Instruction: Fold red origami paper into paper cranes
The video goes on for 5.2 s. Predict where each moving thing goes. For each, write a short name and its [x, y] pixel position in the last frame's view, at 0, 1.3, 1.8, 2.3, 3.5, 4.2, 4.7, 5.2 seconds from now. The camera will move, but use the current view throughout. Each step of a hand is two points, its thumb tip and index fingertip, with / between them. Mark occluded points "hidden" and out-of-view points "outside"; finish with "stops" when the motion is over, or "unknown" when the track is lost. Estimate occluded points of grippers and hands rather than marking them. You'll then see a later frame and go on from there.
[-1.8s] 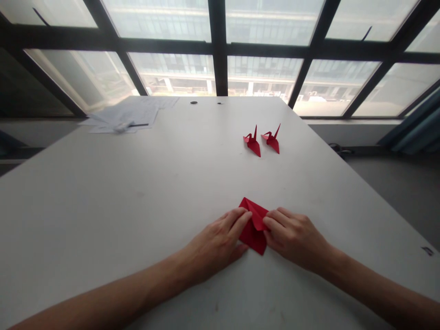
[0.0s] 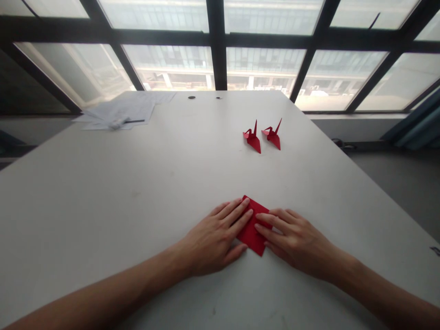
left hand: [245, 247]/[255, 213] [248, 232]/[258, 211] [249, 235]/[261, 214] [246, 240]/[263, 222] [245, 244]/[260, 233] [245, 245]/[259, 234] [253, 255]/[262, 232] [257, 266]/[263, 236]
right hand: [266, 240]/[255, 230] [267, 239]/[255, 231] [276, 239]/[268, 222] [274, 259]/[261, 232] [276, 253]/[262, 229] [279, 255]/[271, 228] [270, 255]/[261, 232] [267, 230]/[256, 217]

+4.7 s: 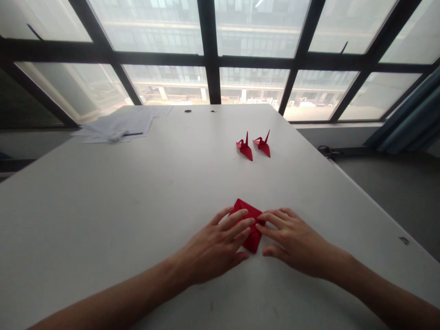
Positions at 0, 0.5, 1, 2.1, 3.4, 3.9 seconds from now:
left hand: [248, 253]/[255, 232] [252, 264]/[257, 236] [249, 261]/[255, 237] [252, 275]/[257, 235] stops
right hand: [263, 252]/[255, 232] [260, 230]/[250, 219] [265, 214]/[257, 200] [264, 222]/[251, 207] [268, 226]/[252, 213] [268, 226]/[251, 214]

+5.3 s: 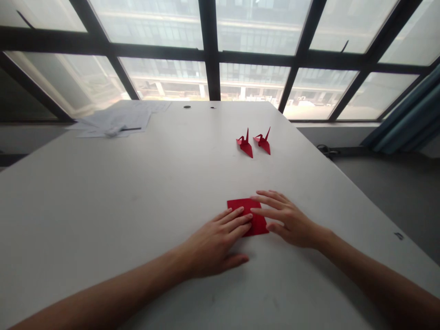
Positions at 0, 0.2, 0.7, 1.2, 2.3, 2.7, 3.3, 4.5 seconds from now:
left hand: [248, 262]/[257, 228] [245, 240]/[250, 219] [243, 238]/[249, 218] [243, 238]/[253, 225] [245, 244]/[250, 246] [244, 239]/[251, 243] [242, 241]/[251, 247] [241, 239]/[256, 240]
right hand: [265, 226]/[250, 215] [262, 230]/[252, 218] [272, 210]/[255, 207] [264, 224]/[263, 227] [259, 219]/[254, 211] [257, 217]/[250, 207] [257, 213]/[250, 205] [267, 214]/[260, 207]

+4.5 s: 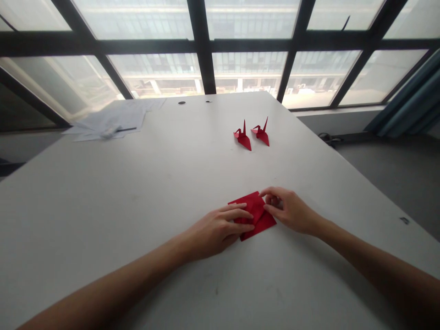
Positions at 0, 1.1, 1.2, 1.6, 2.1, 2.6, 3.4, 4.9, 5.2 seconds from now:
left hand: [242, 232]/[257, 232] [243, 232]/[259, 233] [243, 232]/[259, 232] [246, 233]/[254, 236] [250, 236]/[251, 235] [248, 236]/[255, 235] [250, 241]/[256, 234] [235, 231]/[252, 239] [233, 236]/[255, 243]
right hand: [267, 206]/[260, 199] [269, 209]/[253, 211] [268, 211]/[253, 213] [262, 214]/[252, 213] stops

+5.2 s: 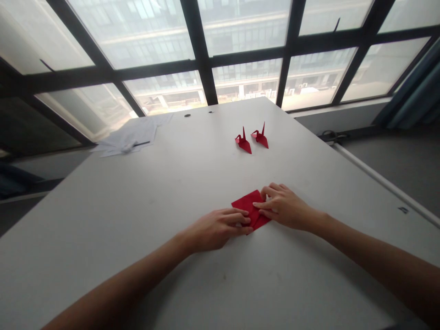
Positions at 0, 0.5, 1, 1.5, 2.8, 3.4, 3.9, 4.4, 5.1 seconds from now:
left hand: [237, 230]/[256, 234] [233, 232]/[255, 235] [238, 230]/[255, 233] [237, 230]/[255, 232] [245, 258]/[258, 230] [249, 257]/[262, 224] [249, 257]/[262, 224] [250, 257]/[261, 227] [235, 205]/[234, 187]
right hand: [260, 210]/[254, 208] [261, 210]/[253, 207] [263, 208]/[253, 203] [274, 221]/[260, 207] [263, 218]/[250, 202] unknown

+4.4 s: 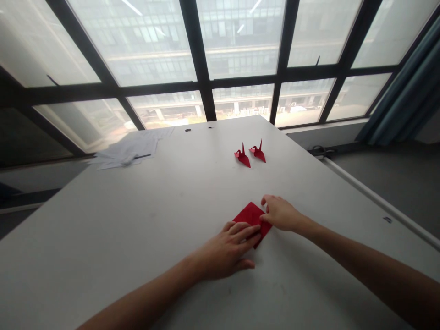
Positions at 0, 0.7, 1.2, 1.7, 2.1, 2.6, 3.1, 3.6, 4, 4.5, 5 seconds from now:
red origami paper, partly folded square: [252, 224] [253, 228] [245, 209] [244, 214] [245, 215] [246, 217] [247, 219] [247, 217] [249, 213] [253, 220] [255, 218]
left hand: [255, 270]/[264, 238] [239, 217]/[238, 199] [246, 205]/[244, 207] [250, 212]/[248, 212] [251, 213]/[248, 212] [253, 213]/[249, 214] [251, 212]/[250, 214] [249, 207]/[248, 208] [249, 205]/[248, 205] [250, 210]/[248, 201] [250, 211]/[247, 206]
right hand: [264, 216]/[262, 207] [261, 216]/[261, 216] [254, 197]/[253, 189] [254, 202]/[252, 194] [254, 203]/[252, 196] [253, 206]/[254, 199] [252, 208]/[253, 210] [253, 207]/[252, 203] [252, 208]/[252, 206] [253, 209]/[253, 211] [252, 211]/[256, 203]

